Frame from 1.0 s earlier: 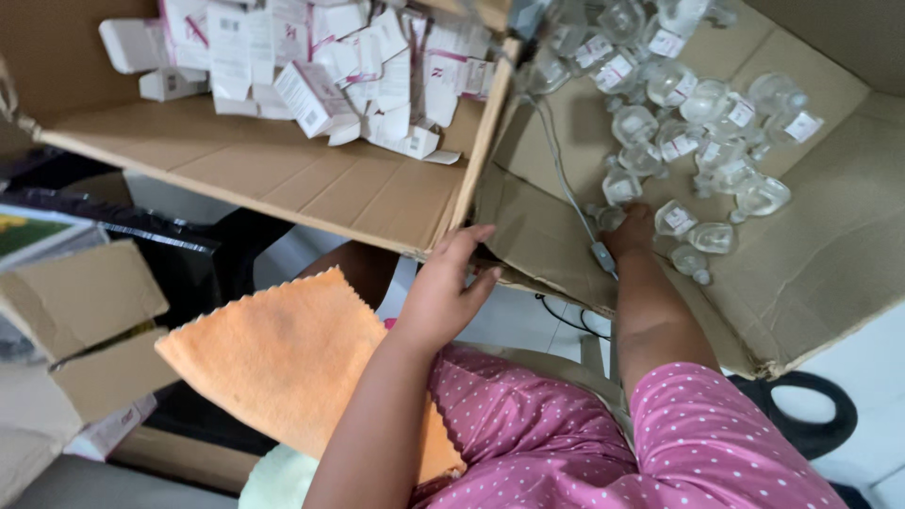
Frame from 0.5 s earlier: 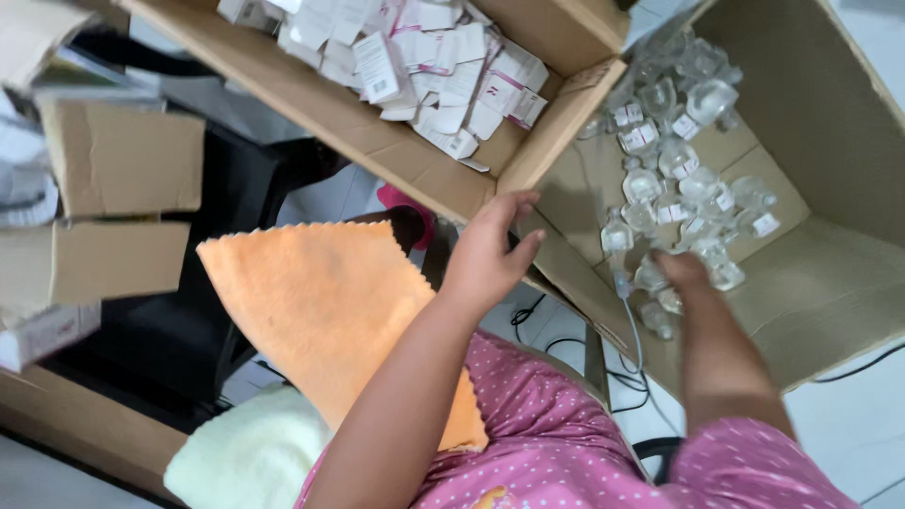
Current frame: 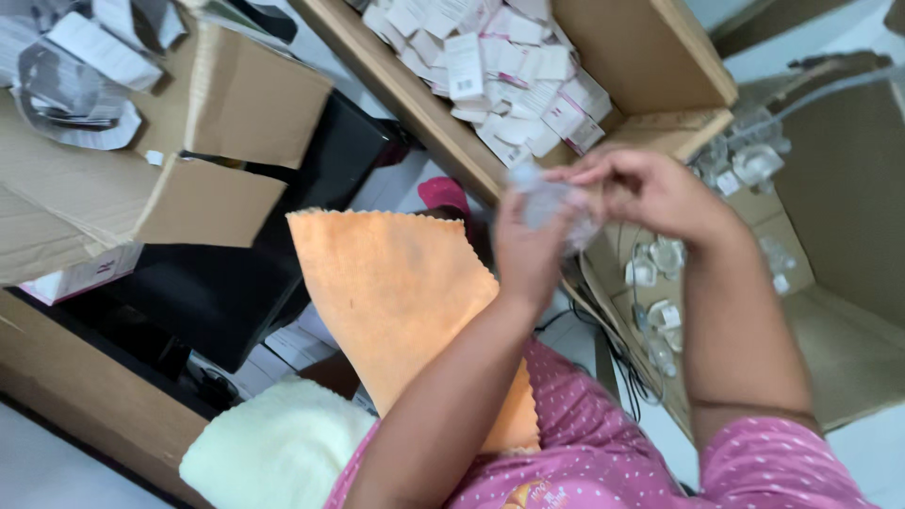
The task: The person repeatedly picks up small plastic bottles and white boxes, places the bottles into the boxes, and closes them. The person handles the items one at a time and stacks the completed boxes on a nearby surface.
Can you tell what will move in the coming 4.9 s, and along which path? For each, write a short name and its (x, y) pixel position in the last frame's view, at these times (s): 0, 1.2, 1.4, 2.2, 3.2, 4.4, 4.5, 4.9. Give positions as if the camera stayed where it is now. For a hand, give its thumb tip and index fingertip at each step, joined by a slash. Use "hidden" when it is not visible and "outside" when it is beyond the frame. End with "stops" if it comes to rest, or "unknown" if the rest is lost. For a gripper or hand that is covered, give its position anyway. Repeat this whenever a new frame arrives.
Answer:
small clear plastic bottle: (549, 205) (365, 203) (224, 305) (184, 376) (89, 470) stops
white and pink medicine box: hidden (521, 32) outside (186, 297) (200, 380) (198, 397) (203, 397) (218, 391)
left hand: (573, 208)/(551, 176) (456, 185)/(413, 164) (323, 252)/(268, 248) (231, 321)/(186, 337) (203, 390)/(203, 341) (234, 403)/(195, 355) (225, 403)/(196, 354) (195, 405)/(193, 355)
right hand: (603, 211)/(595, 187) (550, 28)/(516, 28) outside (208, 290)/(190, 268) (188, 398)/(155, 359) (180, 410)/(154, 407) (184, 406)/(162, 402) (189, 393)/(168, 367)

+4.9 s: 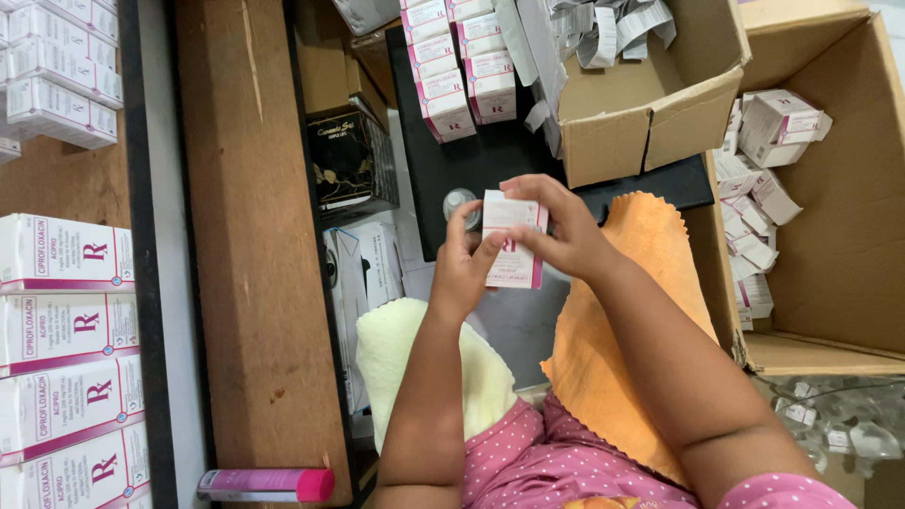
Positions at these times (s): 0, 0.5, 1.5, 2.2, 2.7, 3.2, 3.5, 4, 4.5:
white and pink medicine box: (513, 240) (540, 200) (543, 235) (528, 247) (516, 230) (510, 213) (534, 195) (541, 189) (546, 193)
left hand: (499, 235)/(481, 206) (533, 237)/(505, 194) (541, 270)/(555, 239) (506, 235)/(489, 212) (476, 217)/(474, 205) (457, 207)/(455, 199) (521, 234)/(531, 208) (543, 238)/(524, 234) (544, 225)/(520, 221)
right hand: (523, 224)/(519, 197) (563, 172)/(558, 175) (552, 197)/(554, 199) (530, 209)/(528, 223) (539, 245)/(514, 200) (546, 194)/(537, 195) (561, 188)/(558, 180) (579, 184)/(576, 189) (577, 187)/(580, 180)

